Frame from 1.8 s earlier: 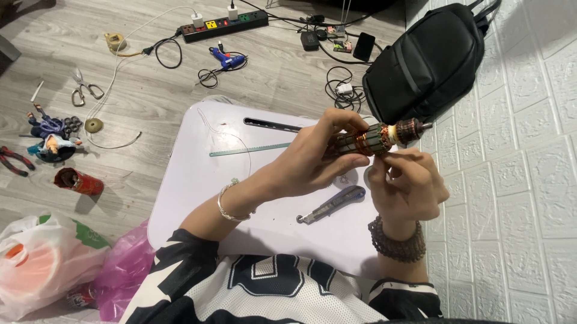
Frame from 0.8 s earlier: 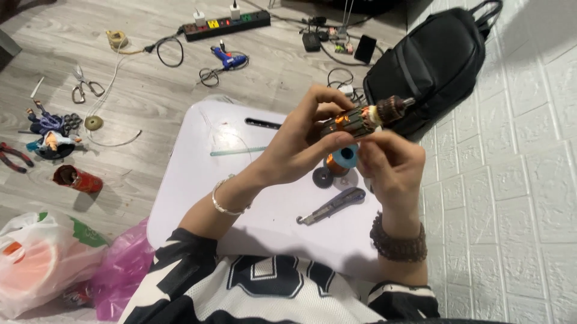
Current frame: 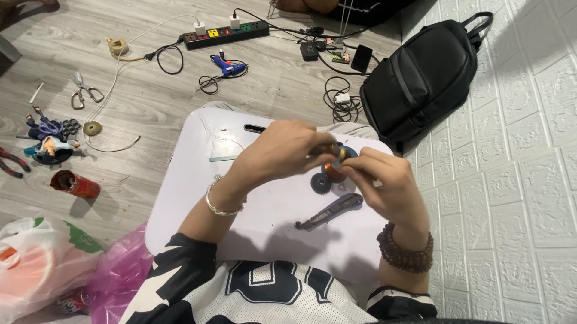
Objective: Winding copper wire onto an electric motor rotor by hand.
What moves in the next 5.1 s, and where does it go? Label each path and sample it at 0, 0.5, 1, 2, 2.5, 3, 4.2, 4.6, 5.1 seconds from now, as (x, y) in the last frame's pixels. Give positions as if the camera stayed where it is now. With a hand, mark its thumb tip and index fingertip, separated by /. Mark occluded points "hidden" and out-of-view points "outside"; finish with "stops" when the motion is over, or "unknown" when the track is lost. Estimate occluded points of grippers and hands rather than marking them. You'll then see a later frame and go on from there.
electric motor rotor: (332, 150) (344, 172) (355, 153) (326, 95) (335, 101) (336, 113) (237, 58) (198, 58) (166, 55)
blue spool of copper wire: (338, 166) (338, 166) (338, 166) (338, 166) (338, 166) (338, 166) (331, 167) (354, 160) (366, 155)
left hand: (330, 151)/(332, 135) (334, 163)/(330, 176) (344, 154)/(358, 133) (333, 105)/(332, 80) (330, 99)/(341, 87) (344, 126)/(345, 98) (259, 69)/(253, 40) (212, 66)/(215, 46) (182, 62)/(173, 29)
right hand: (344, 163)/(340, 166) (349, 143)/(346, 151) (338, 147)/(341, 151) (331, 153)/(327, 148) (323, 160)/(319, 154) (326, 163)/(321, 151) (341, 153)/(352, 164) (362, 144)/(375, 159) (372, 136)/(378, 145)

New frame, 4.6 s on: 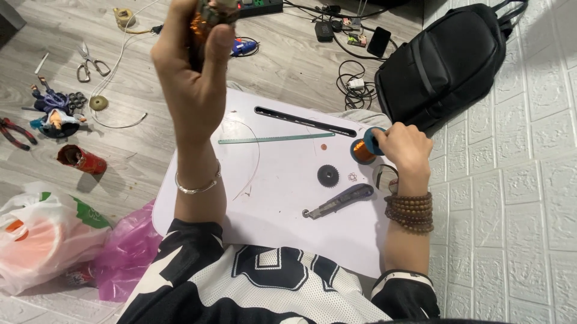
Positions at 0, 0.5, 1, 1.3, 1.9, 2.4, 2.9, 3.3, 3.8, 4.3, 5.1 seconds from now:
electric motor rotor: (210, 22) (174, 16) (335, 90) (346, 97) (366, 160) (373, 155) (374, 97) (364, 129) (379, 148) (367, 79) (350, 119)
blue spool of copper wire: (368, 146) (380, 141) (372, 140) stops
left hand: (227, 32)/(229, 10) (193, 24)/outside (347, 111)/(352, 67) (356, 111)/(354, 76) (362, 136)/(342, 152) (376, 157)/(374, 130) (373, 110)/(378, 82) (377, 129)/(379, 115) (383, 161)/(383, 128) (352, 85)/(364, 60) (340, 123)/(346, 110)
right hand: (376, 130)/(387, 145) (387, 121)/(393, 131) (328, 147)/(318, 130) (349, 151)/(340, 140) (377, 138)/(370, 140) (359, 135)/(358, 138) (352, 139)/(346, 145) (384, 132)/(379, 141) (380, 131)/(380, 131) (355, 124)/(351, 116) (356, 128)/(360, 129)

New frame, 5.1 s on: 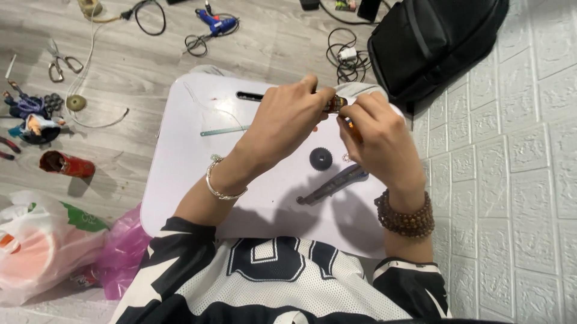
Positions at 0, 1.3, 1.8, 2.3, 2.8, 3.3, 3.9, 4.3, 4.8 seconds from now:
electric motor rotor: (332, 103) (316, 49) (329, 109) (348, 156) (338, 69) (340, 108) (358, 109) (326, 39) (347, 150)
left hand: (322, 110)/(326, 95) (321, 62)/(325, 33) (324, 116)/(336, 102) (332, 171)/(346, 122) (338, 97)/(344, 58) (335, 116)/(351, 87) (346, 121)/(359, 95) (321, 58)/(321, 25) (333, 156)/(346, 134)
right hand: (338, 114)/(342, 116) (340, 103)/(332, 101) (354, 99)/(349, 95) (342, 115)/(341, 110) (326, 127)/(318, 118) (358, 108)/(355, 105) (365, 102)/(360, 97) (355, 107)/(347, 102) (359, 108)/(360, 103)

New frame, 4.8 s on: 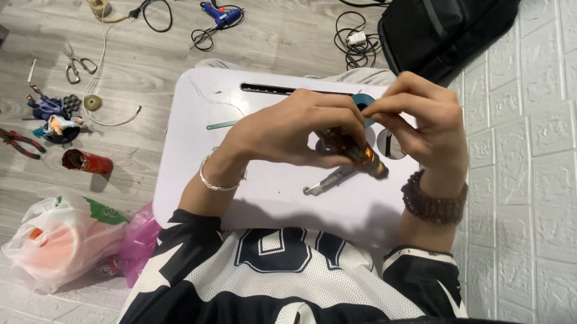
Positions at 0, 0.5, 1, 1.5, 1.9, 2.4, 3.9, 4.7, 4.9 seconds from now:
electric motor rotor: (357, 154) (363, 101) (354, 94) (367, 136) (373, 105) (361, 74) (369, 123) (380, 85) (380, 88)
left hand: (344, 160)/(356, 138) (353, 127)/(352, 98) (345, 106)/(348, 83) (353, 149)/(355, 123) (349, 120)/(359, 86) (350, 85)/(354, 66) (357, 131)/(362, 112) (364, 99)/(371, 74) (363, 100)/(377, 73)
right hand: (370, 114)/(371, 109) (350, 141)/(352, 127) (376, 111)/(374, 108) (381, 87)/(378, 90) (341, 127)/(343, 105) (382, 119)/(378, 120) (392, 88)/(389, 89) (364, 110)/(360, 108) (364, 109)/(361, 109)

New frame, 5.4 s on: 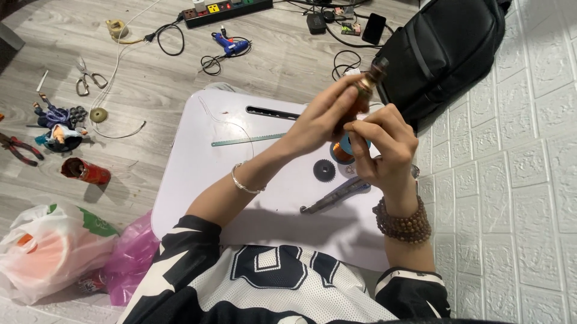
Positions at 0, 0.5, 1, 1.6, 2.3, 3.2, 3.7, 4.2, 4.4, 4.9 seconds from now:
electric motor rotor: (358, 99) (326, 56) (363, 90) (345, 143) (316, 44) (364, 160) (361, 145) (365, 142) (365, 135) (340, 110)
left hand: (351, 91)/(372, 75) (326, 78)/(324, 22) (340, 123)/(370, 66) (350, 151)/(354, 118) (317, 66)/(316, 22) (347, 176)/(360, 142) (348, 166)/(351, 133) (352, 164)/(355, 129) (353, 158)/(360, 125) (334, 124)/(339, 103)
right hand: (354, 124)/(345, 126) (348, 130)/(344, 122) (362, 131)/(358, 121) (367, 111)/(364, 116) (342, 135)/(333, 126) (379, 120)/(380, 120) (373, 123)/(368, 117) (362, 158)/(352, 130) (355, 143)/(359, 137) (358, 146)/(354, 137)

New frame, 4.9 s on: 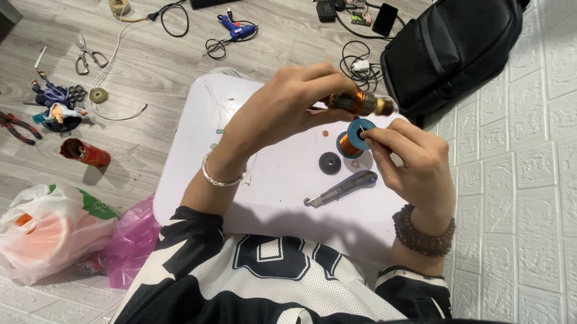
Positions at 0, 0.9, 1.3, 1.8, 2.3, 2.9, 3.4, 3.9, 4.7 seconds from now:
electric motor rotor: (355, 102) (373, 147) (349, 78) (358, 111) (384, 115) (378, 97) (361, 137) (372, 94) (364, 114)
left hand: (348, 117)/(355, 94) (356, 168)/(361, 132) (351, 96)/(345, 67) (353, 123)/(357, 99) (367, 133)/(372, 104) (367, 111)/(374, 88) (351, 141)/(358, 123) (354, 105)/(360, 78) (359, 127)/(368, 108)
right hand: (370, 141)/(367, 131) (349, 142)/(352, 131) (344, 147)/(341, 141) (385, 126)/(385, 123) (374, 111)/(380, 104) (370, 125)/(370, 122) (398, 94)/(396, 99) (354, 111)/(354, 107) (388, 116)/(382, 120)

